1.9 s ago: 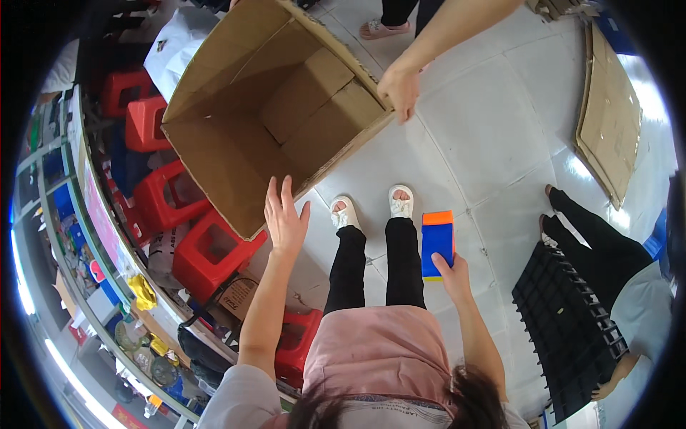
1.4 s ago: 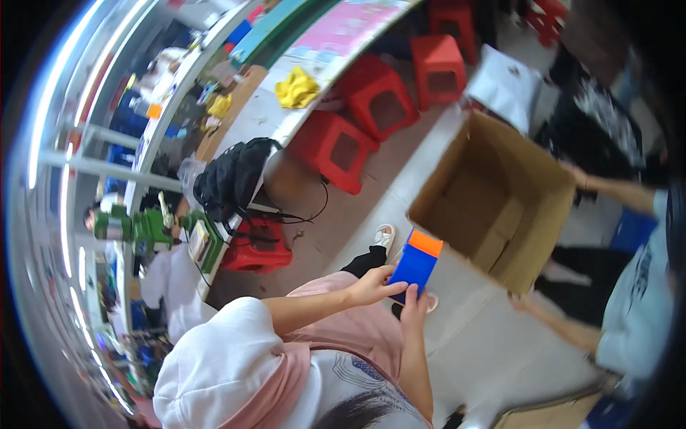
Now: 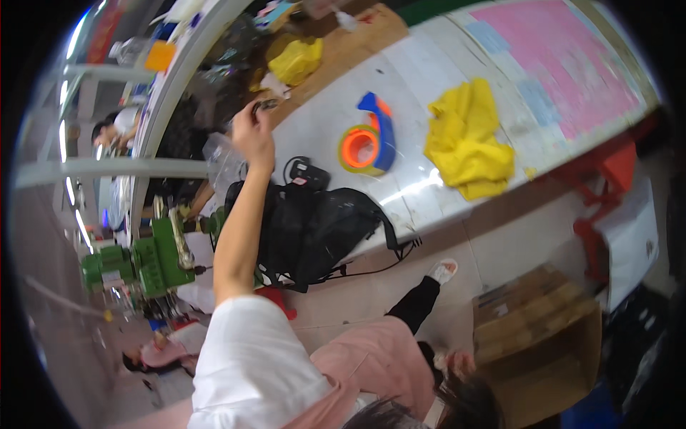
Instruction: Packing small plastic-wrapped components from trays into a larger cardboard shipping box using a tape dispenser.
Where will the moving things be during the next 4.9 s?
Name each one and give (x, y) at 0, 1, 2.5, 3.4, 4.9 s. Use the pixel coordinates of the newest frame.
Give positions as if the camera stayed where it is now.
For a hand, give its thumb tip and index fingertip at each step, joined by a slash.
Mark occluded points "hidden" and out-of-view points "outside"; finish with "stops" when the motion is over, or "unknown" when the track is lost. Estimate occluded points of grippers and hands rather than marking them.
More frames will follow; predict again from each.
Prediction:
large open cardboard box: (536, 343) (537, 341) (527, 343) (510, 342) (507, 335)
small metal snips: (263, 105) (454, 422) (461, 396) hidden (404, 396)
left hand: (260, 110)/(256, 102) (497, 387)/(504, 381) (475, 394)/(473, 393) (466, 398)/(464, 399) (448, 373)/(462, 384)
right hand: (458, 353)/(454, 355) (454, 424)/(449, 419) (460, 395)/(452, 392) (449, 399)/(443, 398) (411, 398)/(409, 391)

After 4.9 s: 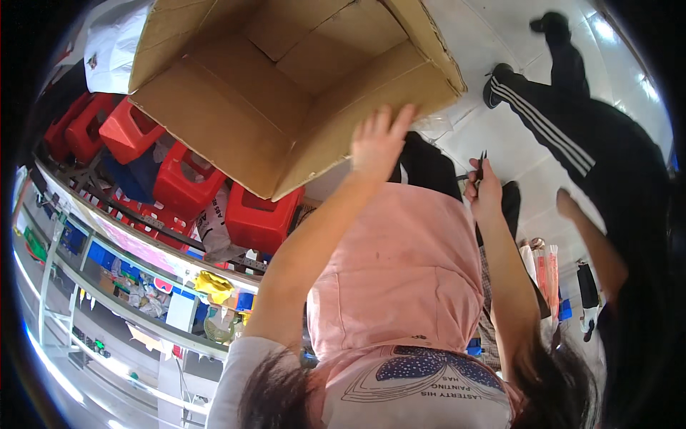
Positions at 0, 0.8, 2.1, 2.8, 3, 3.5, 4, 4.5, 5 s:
large open cardboard box: (295, 80) (300, 73) (261, 125) (265, 108) (267, 110) (261, 108) (260, 101) (258, 91) (285, 84)
small metal snips: (480, 168) hidden hidden hidden hidden hidden hidden hidden (346, 202)
left hand: (394, 138)/(403, 105) (365, 132)/(361, 106) (294, 196)/(318, 173) (285, 185)/(313, 176) (288, 182)/(317, 178) (283, 179)/(319, 173) (282, 182)/(320, 170) (281, 188)/(310, 163) (324, 201)/(331, 167)
right hand: (485, 154)/(471, 160) (501, 84)/(488, 72) (307, 184)/(303, 194) (299, 186)/(297, 183) (304, 188)/(301, 193) (304, 180)/(297, 188) (306, 176)/(297, 179) (311, 167)/(310, 162) (373, 180)/(363, 184)

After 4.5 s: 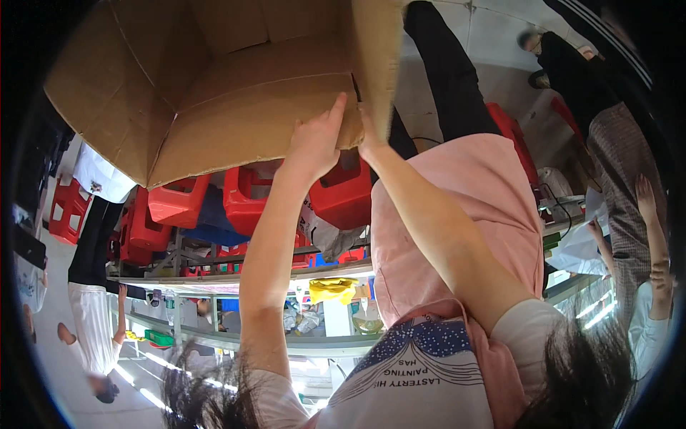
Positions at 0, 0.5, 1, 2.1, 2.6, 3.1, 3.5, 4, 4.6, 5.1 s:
large open cardboard box: (230, 75) (253, 48) outside outside outside outside outside outside hidden outside
small metal snips: hidden (423, 113) outside outside outside (456, 8) (327, 80) (308, 94) (298, 26) (298, 45)
left hand: (333, 144)/(342, 94) (396, 128)/(378, 86) (257, 46)/(246, 25) outside outside outside (201, 71)/(199, 61) (292, 34)/(284, 29) (330, 32)/(321, 11) (358, 31)/(309, 1)
right hand: (359, 102)/(354, 99) (433, 66)/(427, 81) outside outside outside outside/(452, 15) (329, 63)/(319, 84) (316, 82)/(299, 87) (292, 35)/(281, 46) (296, 49)/(278, 58)

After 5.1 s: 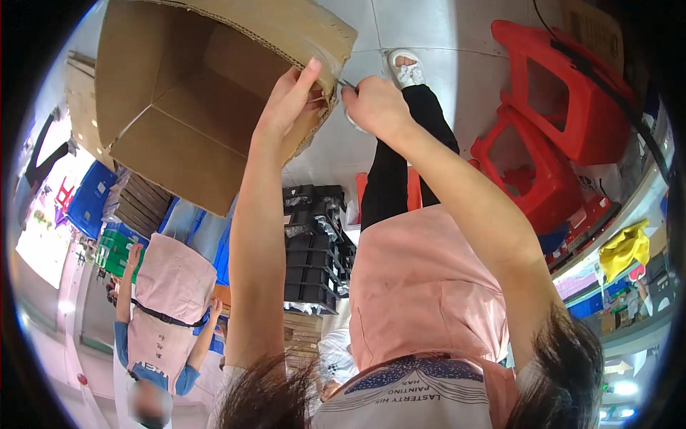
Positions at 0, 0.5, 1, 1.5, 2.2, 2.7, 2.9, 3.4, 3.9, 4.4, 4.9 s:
large open cardboard box: (214, 91) (213, 110) (228, 118) (264, 107) (240, 97) (241, 95) (245, 86) (248, 84) (244, 71) (222, 93) (234, 97)
small metal snips: (348, 86) (355, 77) (375, 75) (368, 114) (363, 110) (367, 101) (389, 86) hidden hidden hidden (609, 280)
left hand: (317, 53)/(314, 71) (330, 49)/(335, 59) (356, 62)/(343, 51) (346, 98)/(340, 96) (347, 99)/(341, 99) (339, 100)/(333, 105) (330, 101)/(334, 116) (360, 132)/(349, 82) (377, 96)/(366, 96) (373, 94)/(355, 93) (369, 121)/(336, 94)
right hand: (347, 91)/(360, 102) (355, 77)/(371, 80) (381, 85)/(390, 81) (372, 118)/(387, 125) (362, 117)/(374, 121) (372, 104)/(380, 101) (389, 89)/(401, 89) (374, 103)/(385, 108) (457, 150)/(454, 157) (617, 269)/(617, 263) (606, 279)/(610, 274)

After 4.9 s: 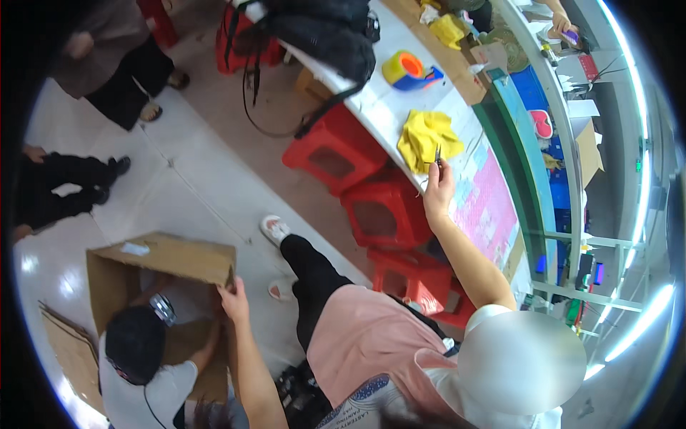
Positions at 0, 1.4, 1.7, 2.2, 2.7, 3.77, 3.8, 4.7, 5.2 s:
large open cardboard box: (171, 306) (163, 288) (154, 288) (152, 283) (178, 314) (187, 326) (187, 327) (196, 318) (188, 314)
small metal snips: (438, 159) (437, 198) (412, 107) hidden hidden hidden hidden hidden hidden
left hand: (238, 279)/(218, 279) (228, 297)/(209, 295) (233, 302)/(209, 293) (236, 313)/(214, 302) (246, 315)/(237, 306) (274, 322)/(261, 319) (273, 323)/(260, 319) (286, 332)/(268, 329) (268, 327)/(257, 333)
right hand: (432, 163)/(436, 158) (426, 191)/(438, 194) (408, 116)/(403, 114) (406, 12)/(410, 16) (206, 240)/(205, 232) (218, 250)/(219, 245) (219, 251)/(220, 245) (259, 225)/(274, 215) (265, 232)/(250, 207)

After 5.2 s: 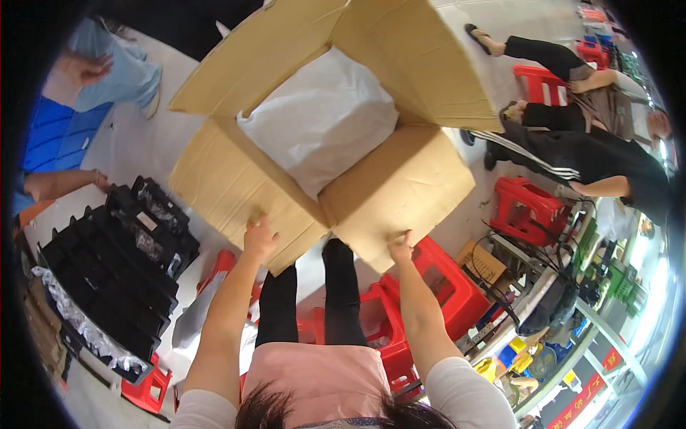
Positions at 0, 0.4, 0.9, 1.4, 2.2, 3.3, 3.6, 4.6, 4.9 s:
large open cardboard box: (327, 129) (368, 133) (387, 154) (456, 221) stops
left hand: (276, 235)/(262, 214) (273, 238)/(268, 222) (301, 250)/(286, 252) (344, 233)/(333, 227) (363, 233)/(357, 230) outside/(531, 415) (435, 400)/(450, 372) (403, 378)/(414, 344) (414, 372)/(428, 340)
right hand: (388, 244)/(414, 231) (378, 248)/(388, 239) (364, 260)/(368, 257) (407, 296)/(403, 292) outside unknown

